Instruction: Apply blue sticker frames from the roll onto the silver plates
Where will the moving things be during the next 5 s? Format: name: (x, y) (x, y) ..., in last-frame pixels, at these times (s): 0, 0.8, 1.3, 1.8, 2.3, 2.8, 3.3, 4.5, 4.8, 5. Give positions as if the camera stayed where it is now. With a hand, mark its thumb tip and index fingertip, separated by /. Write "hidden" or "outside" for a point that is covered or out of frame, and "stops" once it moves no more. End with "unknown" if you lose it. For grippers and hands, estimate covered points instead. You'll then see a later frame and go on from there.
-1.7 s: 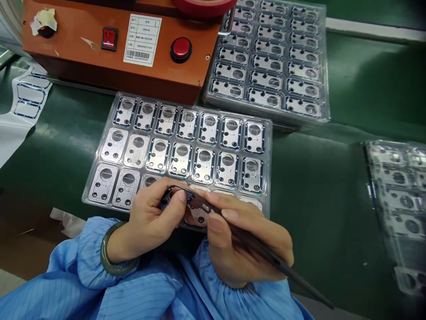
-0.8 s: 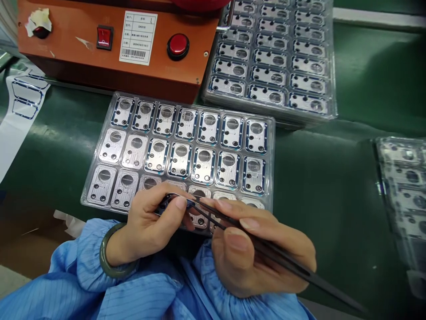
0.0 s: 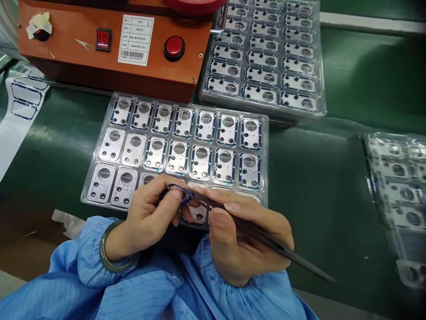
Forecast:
black tweezers: (256, 233) (254, 214) (246, 200) (264, 227) (257, 238) (255, 241) (255, 242) (245, 238) (245, 217) (255, 205)
left hand: (180, 191)/(191, 194) (176, 189)/(190, 195) (177, 190)/(190, 195) (178, 189)/(191, 190) (176, 188)/(189, 190) (176, 187)/(191, 190) (177, 187)/(191, 191) (185, 181)/(190, 187) stops
right hand: (210, 206)/(230, 203) (215, 197)/(231, 196) (218, 188)/(226, 188) (225, 204)/(239, 203) (208, 208)/(230, 206) (208, 209)/(230, 207) (213, 210)/(230, 208) (204, 207)/(207, 210) (210, 195)/(212, 194) (214, 190)/(219, 192)

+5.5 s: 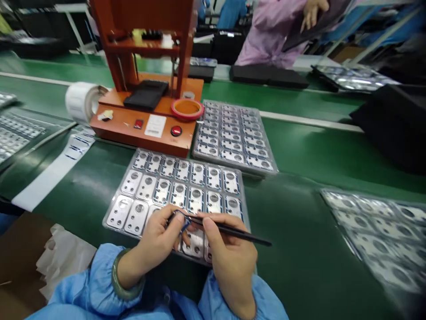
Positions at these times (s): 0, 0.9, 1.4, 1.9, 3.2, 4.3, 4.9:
black tweezers: (226, 229) (226, 224) (226, 225) (227, 225) (244, 246) (189, 228) (190, 234)
silver plate with blue sticker frame: (179, 221) (181, 220) (181, 220) (181, 219) (173, 216) (161, 209) (166, 214)
left hand: (186, 213)/(189, 221) (188, 210)/(190, 216) (188, 212)/(190, 217) (189, 212)/(190, 216) (177, 204)/(181, 206) (161, 213)/(157, 187) (168, 214)/(168, 197)
right hand: (205, 217)/(206, 219) (206, 215)/(211, 211) (210, 215)/(209, 214) (210, 217)/(209, 215) (233, 231)/(224, 234) (166, 224)/(168, 228) (170, 225)/(174, 234)

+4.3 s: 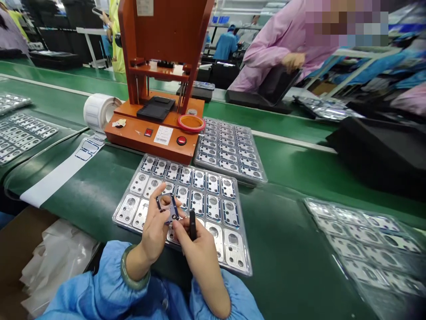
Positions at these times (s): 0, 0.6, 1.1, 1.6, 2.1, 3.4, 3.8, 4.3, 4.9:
black tweezers: (192, 226) (194, 230) (170, 247) (171, 249) (174, 246) (186, 237) (173, 249) (172, 253) (230, 248)
silver plate with blue sticker frame: (168, 207) (173, 212) (168, 213) (171, 211) (170, 210) (170, 209) (172, 209) (171, 210) (174, 214)
left hand: (169, 209)/(165, 188) (175, 211)/(175, 197) (168, 208)/(173, 195) (181, 214)/(176, 197) (181, 212)/(176, 196) (173, 206)/(175, 202) (181, 207)/(177, 201) (178, 202)/(175, 201) (175, 208)/(180, 204)
right hand: (173, 221)/(173, 227) (177, 221)/(178, 231) (168, 235)/(168, 245) (170, 236)/(170, 242) (173, 232)/(171, 236) (176, 224)/(175, 228) (173, 234)/(165, 232) (171, 237)/(166, 240) (222, 233)/(205, 233)

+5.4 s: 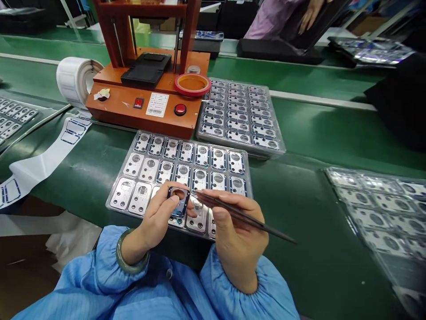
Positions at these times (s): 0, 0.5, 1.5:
black tweezers: (243, 216) (234, 212) (231, 213)
left hand: (176, 195)/(185, 190) (178, 196)/(187, 194) (182, 194)/(190, 198)
right hand: (213, 205)/(220, 198) (204, 198)/(211, 194) (207, 201)/(207, 197)

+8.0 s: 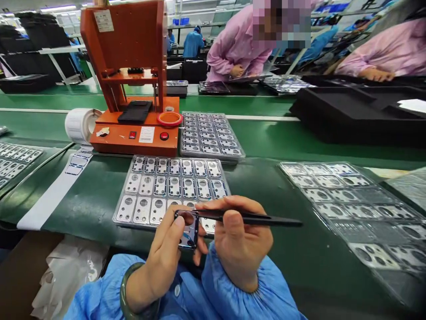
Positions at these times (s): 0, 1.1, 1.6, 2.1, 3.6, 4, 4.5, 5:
black tweezers: (246, 218) (258, 239) (261, 244) (261, 240) (250, 239) (242, 246) (230, 267) (233, 282)
silver plate with blue sticker frame: (186, 228) (191, 235) (191, 239) (192, 238) (185, 235) (184, 234) (182, 239) (184, 238)
left hand: (182, 213)/(196, 216) (186, 221)/(202, 228) (187, 224)/(200, 228) (188, 222)/(203, 231) (184, 224)/(195, 230) (183, 219)/(191, 228) (181, 222)/(188, 236) (184, 219)/(189, 236)
right hand: (227, 210)/(230, 201) (223, 226)/(228, 218) (220, 231)/(232, 224) (225, 227)/(232, 223) (211, 223)/(220, 221) (209, 229)/(214, 226) (202, 245)/(203, 243) (205, 255)/(211, 250)

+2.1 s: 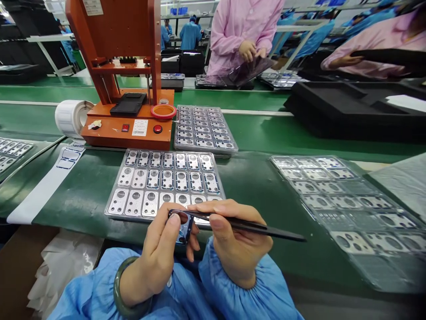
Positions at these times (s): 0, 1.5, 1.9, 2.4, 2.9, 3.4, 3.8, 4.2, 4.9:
black tweezers: (243, 226) (234, 225) (226, 232) (214, 253) (216, 266) (223, 252) (249, 255) (273, 252) (243, 193)
silver plate with blue sticker frame: (180, 227) (174, 224) (173, 223) (171, 228) (173, 227) (181, 221) (186, 217) (190, 219) (187, 203)
left hand: (177, 212)/(191, 221) (173, 214)/(184, 220) (172, 209)/(181, 218) (169, 211)/(177, 226) (173, 209)/(178, 226) (181, 202)/(183, 219) (185, 201)/(191, 215) (190, 204)/(198, 212) (186, 187)/(190, 193)
right hand: (211, 214)/(217, 210) (199, 212)/(206, 209) (196, 217)/(199, 214) (189, 233)/(189, 231) (191, 242)/(195, 236) (201, 242)/(209, 229) (218, 237)/(223, 229) (229, 231)/(240, 222) (220, 187)/(215, 184)

